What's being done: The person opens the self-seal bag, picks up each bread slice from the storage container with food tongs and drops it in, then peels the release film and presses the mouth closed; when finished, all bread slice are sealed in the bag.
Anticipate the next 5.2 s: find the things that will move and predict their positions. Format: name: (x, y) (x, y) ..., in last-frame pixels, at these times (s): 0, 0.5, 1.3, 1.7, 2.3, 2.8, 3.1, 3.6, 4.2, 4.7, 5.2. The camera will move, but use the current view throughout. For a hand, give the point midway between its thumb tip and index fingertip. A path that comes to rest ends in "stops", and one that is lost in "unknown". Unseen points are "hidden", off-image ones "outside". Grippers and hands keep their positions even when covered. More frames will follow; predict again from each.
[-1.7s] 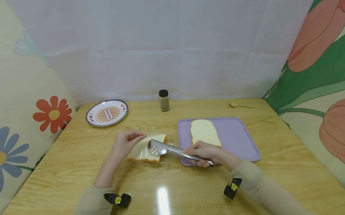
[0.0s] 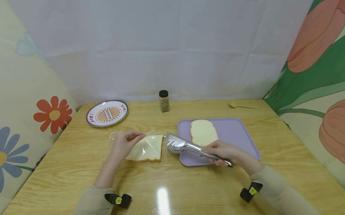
metal food tongs: (197, 150) (224, 149) (241, 170) (234, 168) (233, 161) (229, 152) (227, 148) (226, 147) (226, 146) (215, 151) (207, 155)
white bread slice: (204, 133) (204, 133) (204, 133) (204, 133) (208, 132) (210, 132) (211, 132) (210, 132) (206, 131) (189, 140) (179, 147)
right hand: (191, 154) (216, 157) (232, 176) (224, 173) (225, 169) (220, 159) (217, 154) (218, 152) (217, 150) (210, 157) (200, 158)

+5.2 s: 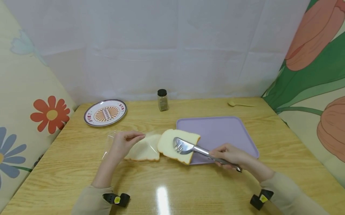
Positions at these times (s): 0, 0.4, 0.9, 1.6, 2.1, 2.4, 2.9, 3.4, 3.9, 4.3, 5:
metal food tongs: (206, 153) (205, 155) (201, 153) (196, 152) (196, 152) (191, 150) (190, 150) (190, 150) (188, 150) stops
white bread slice: (178, 146) (175, 150) (172, 150) (166, 150) (167, 150) (163, 149) (161, 149) (162, 149) (159, 149) stops
right hand: (199, 157) (201, 159) (195, 156) (190, 155) (189, 154) (186, 153) (183, 151) (184, 151) (182, 151) stops

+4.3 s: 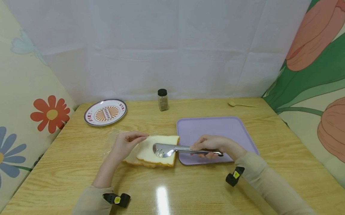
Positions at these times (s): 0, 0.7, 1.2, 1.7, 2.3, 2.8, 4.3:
metal food tongs: (187, 150) (186, 149) (184, 149) (184, 149) (190, 152) (187, 150) (195, 150)
right hand: (181, 151) (180, 151) (178, 151) (179, 151) (184, 154) (181, 153) (189, 152)

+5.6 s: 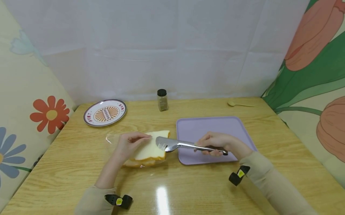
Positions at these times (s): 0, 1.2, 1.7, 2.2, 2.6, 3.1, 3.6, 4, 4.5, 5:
metal food tongs: (191, 146) (189, 145) (188, 147) (190, 147) (201, 146) (231, 139) (264, 134) (274, 136) stops
right hand: (185, 148) (183, 148) (181, 148) (183, 148) (194, 148) (223, 143) (254, 138) (262, 139) (263, 140) (255, 128)

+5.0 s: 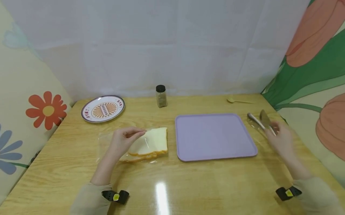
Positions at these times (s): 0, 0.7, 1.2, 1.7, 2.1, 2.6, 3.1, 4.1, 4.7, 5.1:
white bread slice: (149, 142) (149, 142) (149, 142) (149, 142) (149, 142) (149, 142) (149, 143) (151, 129) (151, 113) (147, 116)
clear self-seal plastic bag: (130, 145) (130, 146) (131, 147) (130, 146) (130, 146) (131, 148) (132, 149) (144, 149) (151, 130) (150, 125)
left hand: (134, 132) (138, 136) (137, 134) (138, 136) (133, 125) (137, 128) (138, 130) (122, 119) (113, 112) (109, 109)
right hand: (254, 126) (162, 159) (144, 160) (141, 156) (140, 157) (141, 160) (142, 160) (158, 137) (162, 113) (163, 106)

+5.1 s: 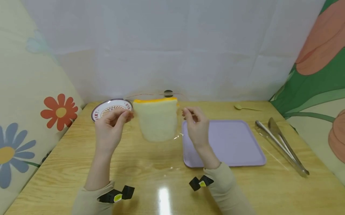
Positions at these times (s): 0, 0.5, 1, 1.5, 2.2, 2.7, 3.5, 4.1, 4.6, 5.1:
white bread slice: (157, 120) (156, 123) (158, 125) (155, 122) (159, 136) (157, 129) (159, 138) stops
left hand: (120, 112) (121, 112) (124, 115) (119, 112) (127, 125) (123, 116) (128, 122) (126, 120) (128, 121) (128, 120)
right hand: (172, 110) (171, 113) (172, 112) (175, 110) (169, 122) (175, 113) (169, 120) (172, 117) (172, 116) (176, 104)

